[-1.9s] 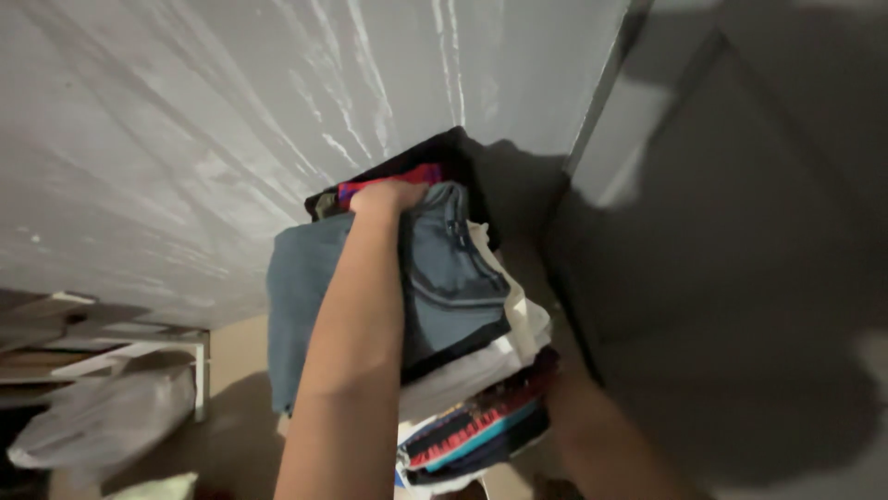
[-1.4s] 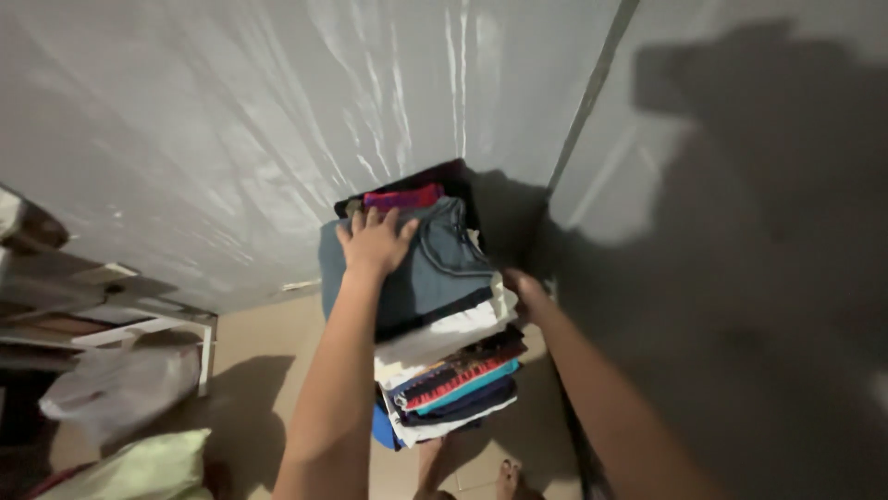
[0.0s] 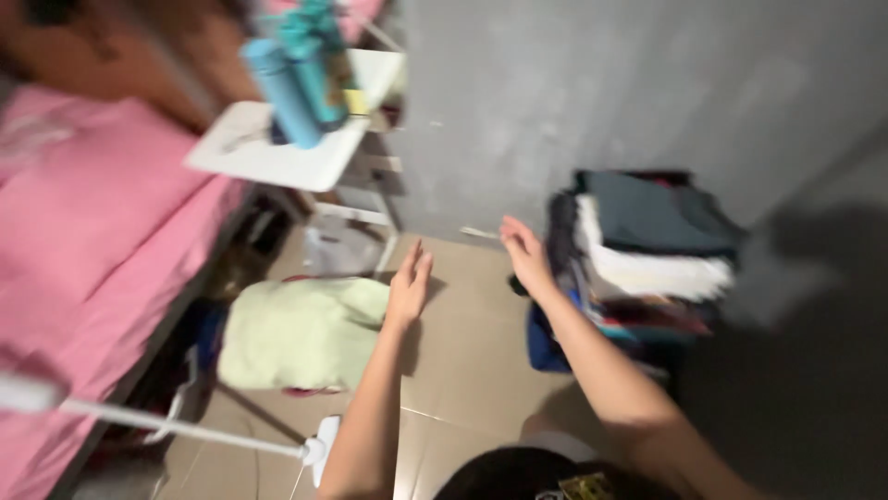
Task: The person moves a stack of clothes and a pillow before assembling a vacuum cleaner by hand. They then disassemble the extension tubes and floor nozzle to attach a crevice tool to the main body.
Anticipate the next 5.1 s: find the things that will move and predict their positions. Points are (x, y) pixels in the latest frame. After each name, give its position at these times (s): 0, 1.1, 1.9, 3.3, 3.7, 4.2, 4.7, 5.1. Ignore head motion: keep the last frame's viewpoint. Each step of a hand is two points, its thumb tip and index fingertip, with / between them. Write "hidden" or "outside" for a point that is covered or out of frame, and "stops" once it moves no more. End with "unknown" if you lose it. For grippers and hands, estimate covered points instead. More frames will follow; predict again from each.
white stick vacuum cleaner: (28, 394) (28, 394) (28, 394) (34, 447) outside outside outside outside
left hand: (431, 259)/(419, 240) outside outside outside outside outside outside outside
right hand: (507, 237)/(507, 219) outside outside outside outside outside outside outside

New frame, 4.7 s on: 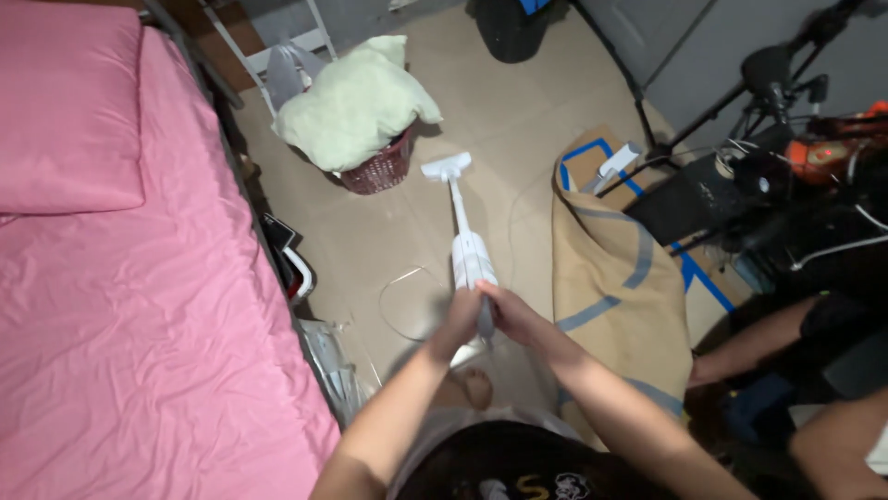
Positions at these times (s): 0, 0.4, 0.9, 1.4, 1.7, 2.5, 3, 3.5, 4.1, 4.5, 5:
white stick vacuum cleaner: (470, 256) (487, 237) (482, 162) (500, 98) (502, 73) (543, 77) (501, 41) (495, 46) (543, 88) (548, 94) (513, 71)
left hand: (487, 283)/(494, 287) (510, 248)/(525, 257) (494, 161)/(504, 168) (524, 83)/(529, 97) (524, 61)/(533, 71) (588, 74)/(594, 80) (531, 19)/(542, 27) (532, 8)/(537, 24) (594, 76)/(596, 96) (602, 80)/(600, 105) (547, 59)/(552, 78)
right hand: (481, 278)/(466, 291) (511, 247)/(497, 262) (498, 153)/(492, 169) (522, 83)/(518, 100) (525, 54)/(523, 53) (585, 50)/(579, 55) (527, 20)/(523, 22) (517, 41)/(511, 35) (580, 66)/(573, 72) (588, 69)/(581, 77) (539, 55)/(535, 58)

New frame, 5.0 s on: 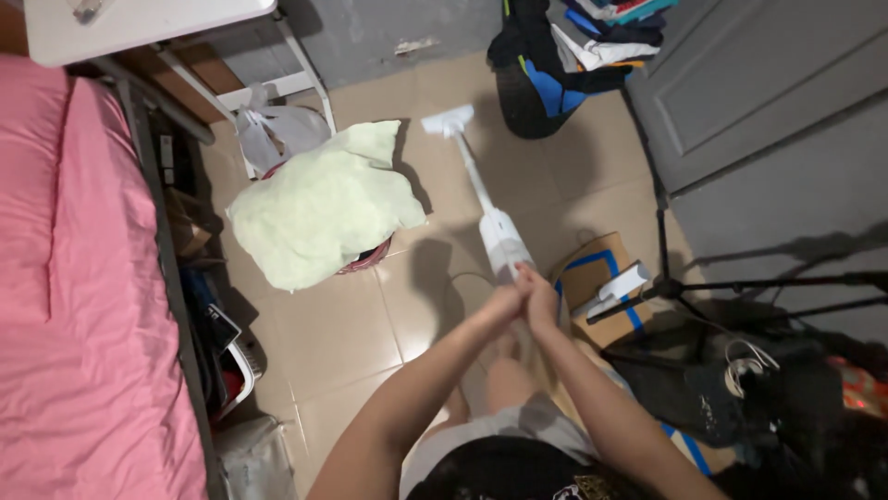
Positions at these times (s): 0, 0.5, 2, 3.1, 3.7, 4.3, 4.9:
white stick vacuum cleaner: (499, 235) (499, 153) (537, 149) (591, 230) (480, 145) (488, 149) (575, 170)
left hand: (531, 279)/(536, 294) (523, 186)/(531, 191) (556, 185)/(565, 197) (634, 304)/(649, 292) (547, 175)/(550, 185) (536, 172)/(541, 190) (676, 180)/(677, 196)
right hand: (521, 273)/(517, 266) (516, 192)/(511, 178) (550, 192)/(547, 173) (664, 258)/(647, 254) (524, 184)/(509, 166) (515, 171)/(509, 169) (645, 180)/(630, 180)

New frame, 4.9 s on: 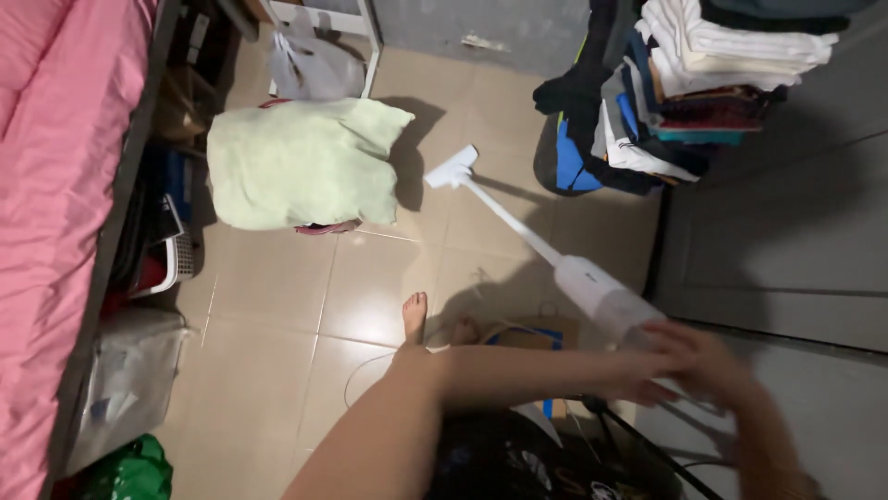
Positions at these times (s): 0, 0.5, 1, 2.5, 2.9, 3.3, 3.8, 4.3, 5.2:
white stick vacuum cleaner: (590, 287) (512, 232) (472, 217) (460, 185) (481, 257) (491, 371) (523, 280) (547, 184) (561, 315)
left hand: (685, 357)/(680, 367) (568, 280)/(575, 288) (496, 266)/(505, 277) (462, 224)/(472, 225) (494, 333)/(499, 336) (500, 490)/(480, 499) (519, 366)/(513, 357) (560, 270)/(560, 256) (630, 402)/(629, 421)
right hand: (651, 343)/(639, 330) (550, 270)/(542, 259) (490, 254)/(485, 247) (463, 215)/(465, 208) (483, 314)/(482, 302) (487, 472)/(488, 445) (524, 331)/(520, 322) (550, 219)/(547, 215) (599, 403)/(598, 378)

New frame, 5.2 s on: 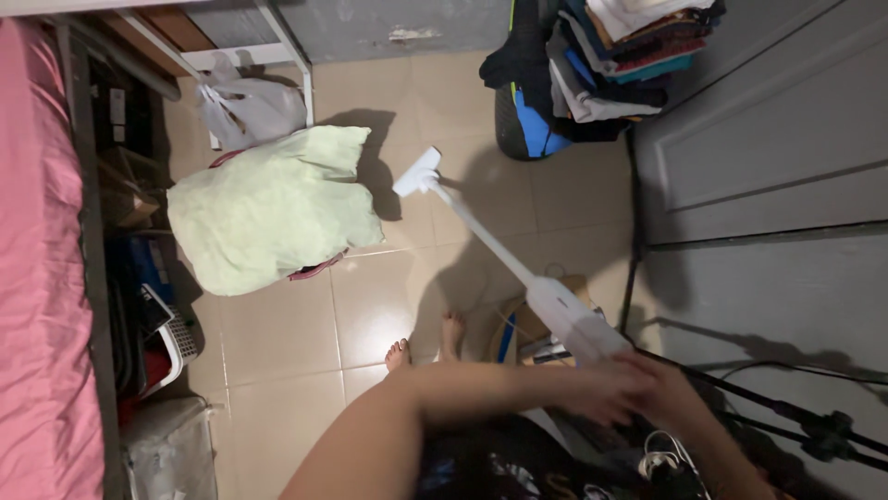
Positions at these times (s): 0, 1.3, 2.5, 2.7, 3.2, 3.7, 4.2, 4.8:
white stick vacuum cleaner: (558, 308) (402, 336) outside outside (341, 351) (247, 441) (254, 415) (314, 368)
left hand: (649, 380)/(652, 394) (436, 404)/(432, 419) outside outside (350, 394)/(363, 406) outside (227, 453)/(236, 446) (295, 409)/(300, 403)
right hand: (619, 388)/(611, 361) (426, 392)/(420, 379) outside outside (346, 399)/(345, 383) outside/(218, 479) (199, 477)/(235, 438) (278, 424)/(308, 393)

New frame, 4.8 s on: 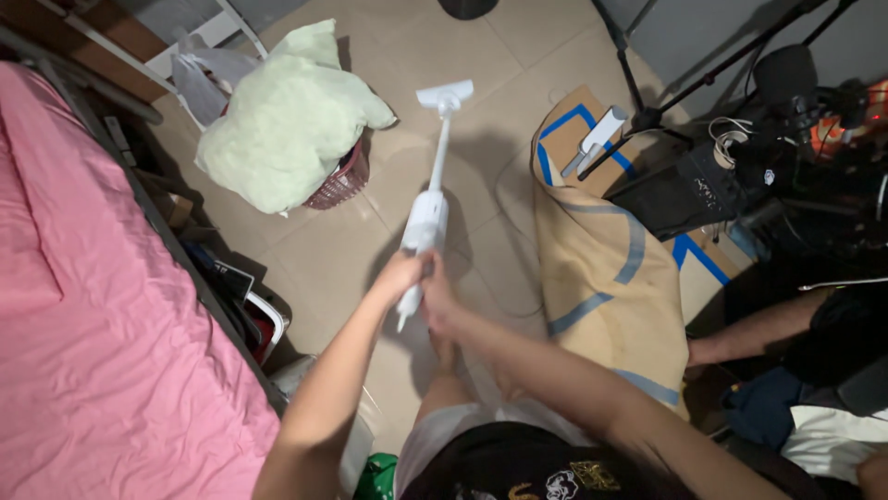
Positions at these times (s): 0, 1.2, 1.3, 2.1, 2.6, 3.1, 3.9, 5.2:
white stick vacuum cleaner: (426, 219) (444, 215) (434, 222) (366, 354) (200, 424) (22, 450) outside outside
left hand: (429, 254)/(428, 259) (458, 244)/(454, 257) (444, 253)/(444, 271) (360, 384)/(366, 420) (186, 443)/(180, 462) (8, 482)/outside outside (28, 411)/(42, 388)
right hand: (418, 285)/(429, 254) (456, 261)/(454, 240) (453, 256)/(450, 238) (386, 361)/(377, 353) (245, 419)/(209, 397) (81, 445)/(25, 416) (53, 430)/(29, 399) (68, 386)/(83, 359)

